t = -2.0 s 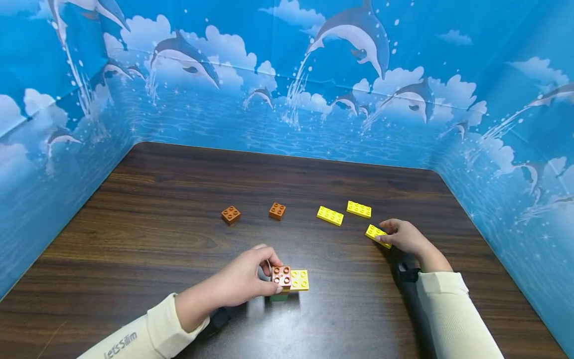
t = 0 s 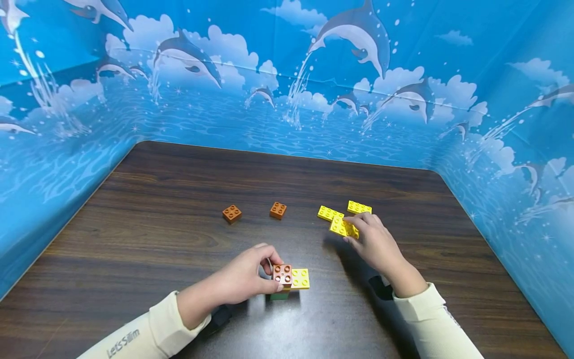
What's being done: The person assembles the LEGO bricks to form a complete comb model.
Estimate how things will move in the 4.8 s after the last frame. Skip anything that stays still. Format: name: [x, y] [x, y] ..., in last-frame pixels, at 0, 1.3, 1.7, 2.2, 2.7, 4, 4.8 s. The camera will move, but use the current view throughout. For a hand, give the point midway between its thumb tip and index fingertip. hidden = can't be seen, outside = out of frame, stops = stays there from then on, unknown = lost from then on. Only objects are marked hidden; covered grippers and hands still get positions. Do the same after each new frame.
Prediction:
yellow 2x4 LEGO plate: [343, 227] [306, 261] [299, 267] [294, 272] stops
right hand: [338, 233] [298, 264] [292, 272] stops

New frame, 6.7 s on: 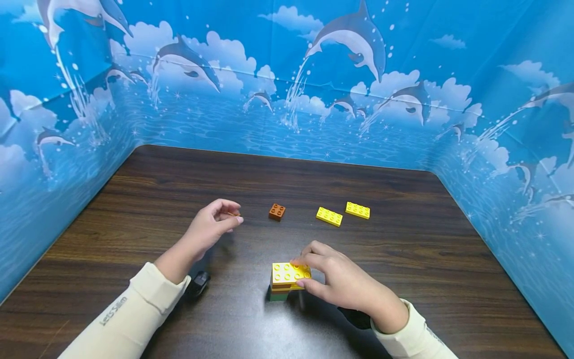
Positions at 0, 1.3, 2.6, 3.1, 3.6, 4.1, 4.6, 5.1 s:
brown 2x2 LEGO brick: [231, 214] [231, 214] [231, 213] [231, 208] [241, 206] [255, 212] [266, 230] [274, 245]
left hand: [234, 213] [221, 209] [224, 218] [224, 212] [233, 209] [247, 216] [259, 233] [266, 250]

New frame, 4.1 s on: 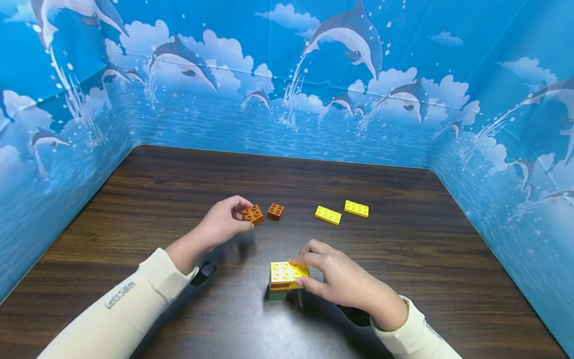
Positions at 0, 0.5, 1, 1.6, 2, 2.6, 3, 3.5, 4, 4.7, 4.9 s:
brown 2x2 LEGO brick: [253, 214] [264, 232] [273, 248] [278, 263] [279, 266] stops
left hand: [246, 217] [257, 234] [264, 252] [269, 268] [271, 271] stops

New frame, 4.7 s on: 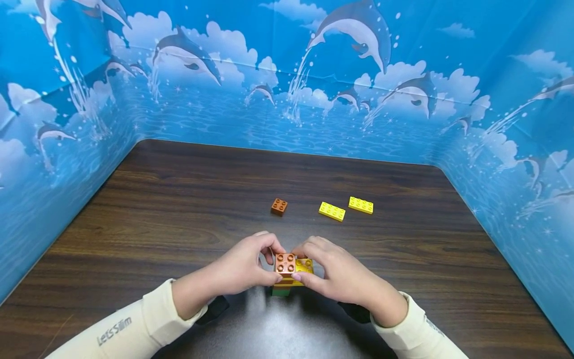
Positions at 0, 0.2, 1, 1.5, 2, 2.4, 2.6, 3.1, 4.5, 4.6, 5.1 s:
yellow 2x4 LEGO plate: [332, 211] [332, 211] [332, 211] [332, 211] [332, 211] [332, 211] [332, 211] [331, 210] [315, 204] [314, 205] [309, 221]
right hand: [286, 268] [286, 268] [296, 239] [312, 212] [319, 204] [324, 203] [325, 205] [324, 210] [308, 207] [307, 209] [302, 226]

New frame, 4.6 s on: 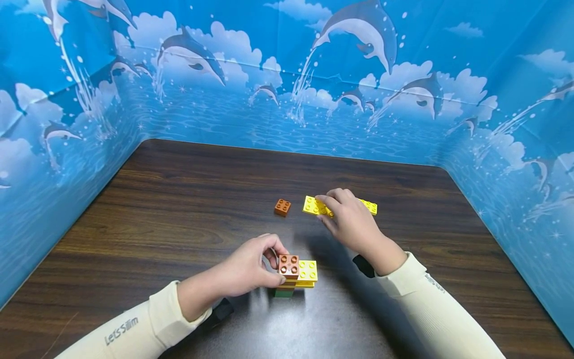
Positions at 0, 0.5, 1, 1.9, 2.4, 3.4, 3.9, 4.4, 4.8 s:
yellow 2x4 LEGO plate: [318, 206] [314, 222] [309, 241] [301, 261] stops
right hand: [311, 210] [306, 227] [300, 244] [290, 263] [291, 265] [288, 267] [289, 267] [293, 267] [293, 268]

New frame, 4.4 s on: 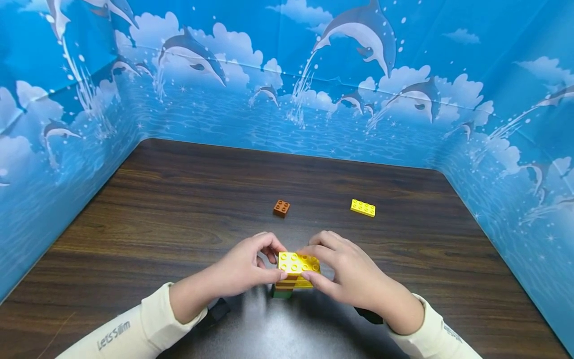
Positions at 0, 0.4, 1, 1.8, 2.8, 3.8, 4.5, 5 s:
brown 2x2 LEGO brick: [282, 208] [282, 208] [282, 208] [282, 208] [282, 208] [283, 206] [280, 193] [279, 189]
left hand: [280, 266] [279, 267] [278, 267] [269, 229] [273, 203] [276, 208] [273, 195] [271, 192]

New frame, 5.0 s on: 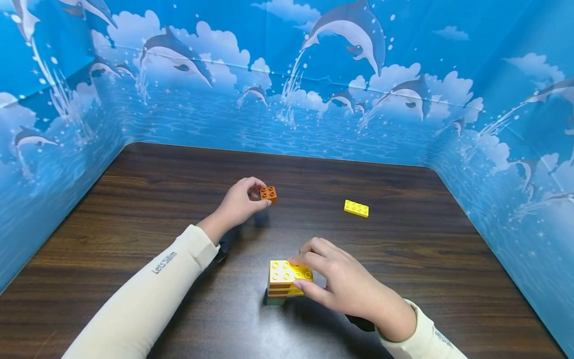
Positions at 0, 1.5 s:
brown 2x2 LEGO brick: [268, 194] [283, 241]
left hand: [261, 196] [275, 244]

